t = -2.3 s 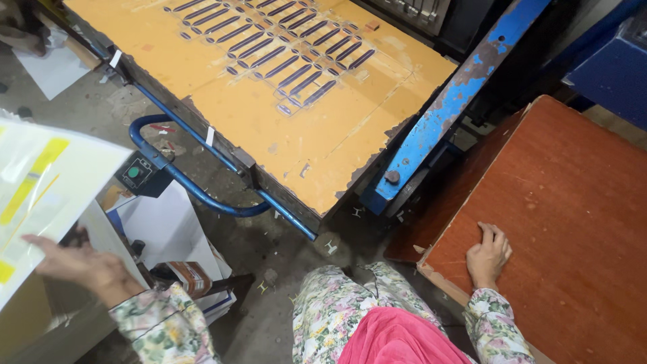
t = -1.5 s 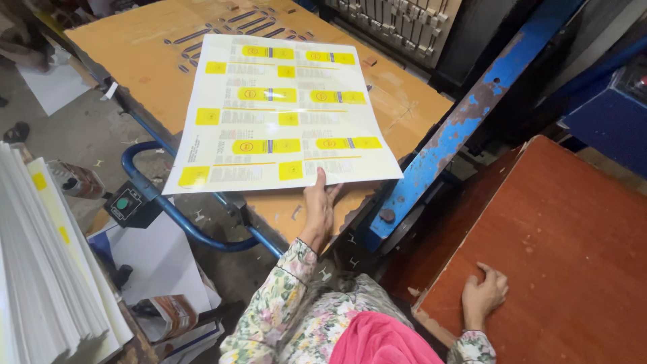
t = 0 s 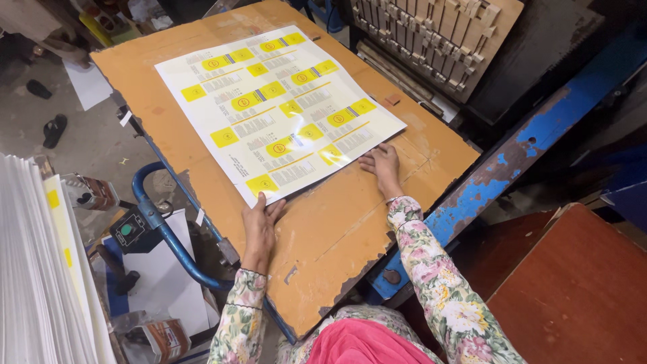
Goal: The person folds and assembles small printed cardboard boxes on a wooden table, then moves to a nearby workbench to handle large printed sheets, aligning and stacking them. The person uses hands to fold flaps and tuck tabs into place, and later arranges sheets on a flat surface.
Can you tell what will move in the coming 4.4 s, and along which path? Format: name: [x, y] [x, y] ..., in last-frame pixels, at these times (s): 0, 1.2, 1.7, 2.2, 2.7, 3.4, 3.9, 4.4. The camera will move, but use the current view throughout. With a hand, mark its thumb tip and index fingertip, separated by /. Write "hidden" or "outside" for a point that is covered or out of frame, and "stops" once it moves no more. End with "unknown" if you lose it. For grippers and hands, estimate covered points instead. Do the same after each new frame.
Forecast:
glossy sheet with yellow labels: [280, 109] [283, 117] [282, 116] [284, 113] [288, 109] [303, 112] stops
left hand: [260, 193]/[266, 188] [282, 213]/[260, 199] [284, 214]/[282, 197] [297, 210]/[275, 189] [303, 214]/[284, 194] outside outside outside
right hand: [374, 150]/[378, 144] [366, 156]/[370, 146] [351, 164]/[357, 148] [348, 170]/[355, 151] [306, 212]/[313, 185] [317, 226]/[319, 201] [327, 229]/[341, 224] [141, 299]/[140, 279]

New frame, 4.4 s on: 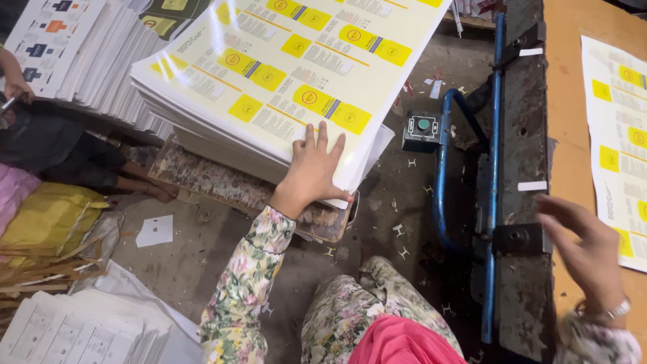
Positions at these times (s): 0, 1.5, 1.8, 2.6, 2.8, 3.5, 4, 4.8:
left hand: [350, 201]/[341, 133] [307, 29]/[302, 32] [307, 29]/[301, 34] [323, 27]/[316, 34] [322, 27]/[315, 34] [319, 28]/[311, 26] [235, 45]/[206, 46] [237, 37]/[205, 28]
right hand: [544, 222]/[550, 205] [331, 160]/[321, 130] [322, 135]/[320, 122] [321, 160]/[320, 147] [323, 134]/[318, 126] [323, 155]/[319, 142] [340, 151]/[338, 140] [326, 163]/[327, 129]

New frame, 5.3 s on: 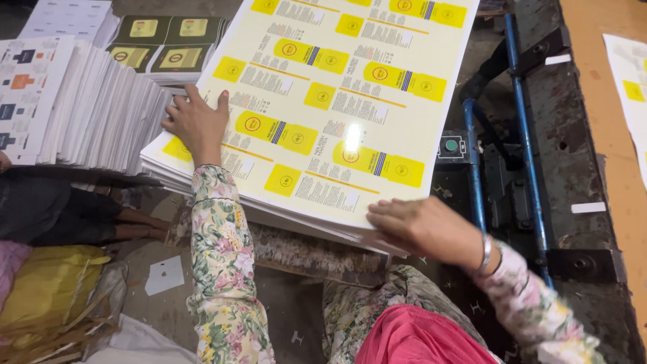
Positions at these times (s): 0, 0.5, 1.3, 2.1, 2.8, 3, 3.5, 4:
right hand: [377, 237]/[370, 217] [383, 219]/[374, 208] [382, 213]/[371, 206] [409, 258]/[376, 221] [407, 207]/[403, 207] [401, 203]/[398, 208] [384, 244]/[381, 221] [390, 232]/[383, 222]

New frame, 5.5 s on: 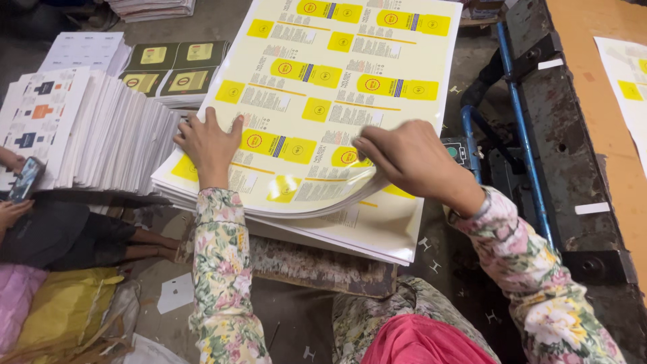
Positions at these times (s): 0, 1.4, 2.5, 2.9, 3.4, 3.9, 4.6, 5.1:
left hand: [240, 120]/[211, 114] [239, 120]/[204, 113] [243, 121]/[216, 109] [350, 91]/[332, 68] [352, 91]/[344, 76] [351, 91]/[336, 69] [347, 76]/[331, 69] [347, 75]/[331, 71]
right hand: [361, 143]/[369, 153] [414, 265]/[412, 246] [408, 251]/[408, 205] [340, 231]/[333, 191] [400, 15]/outside [394, 18]/[419, 9] [441, 26]/[459, 16] [437, 26]/[455, 18]

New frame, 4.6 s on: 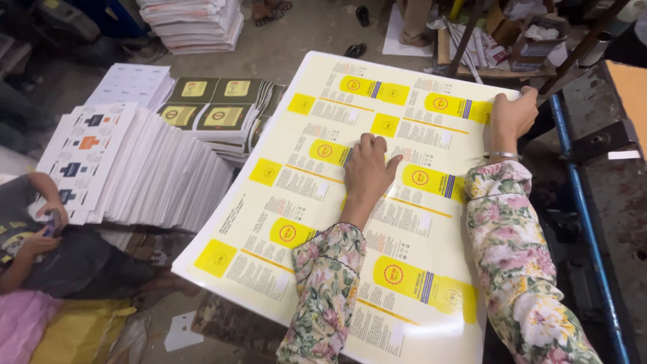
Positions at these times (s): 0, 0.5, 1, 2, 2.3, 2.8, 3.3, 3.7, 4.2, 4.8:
right hand: [503, 97]/[525, 88] [498, 98]/[520, 90] [501, 97]/[520, 85] [497, 99]/[512, 87] [493, 98]/[506, 88] [495, 90]/[506, 77] [488, 96]/[502, 82] [496, 91]/[505, 79] [487, 95]/[501, 86] [497, 91]/[503, 78]

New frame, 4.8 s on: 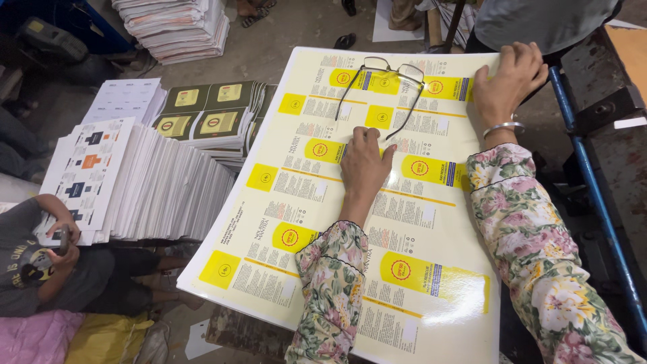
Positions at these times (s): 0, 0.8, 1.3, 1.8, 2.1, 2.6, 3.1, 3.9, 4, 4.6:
dark-framed eyeglasses: [387, 83] [369, 90] [365, 91] [394, 147] [394, 147] [394, 147] [394, 147] [394, 147] [394, 147] hidden
left hand: [394, 147]/[377, 138] [388, 144]/[380, 137] [355, 136]/[348, 126] [366, 135]/[321, 114] [376, 165]/[334, 135] [458, 345]/[428, 297] outside outside outside outside
right hand: [490, 70]/[496, 57] [410, 99]/[412, 97] [395, 130]/[394, 126] [374, 248]/[372, 198] outside/[412, 302] outside outside outside outside outside

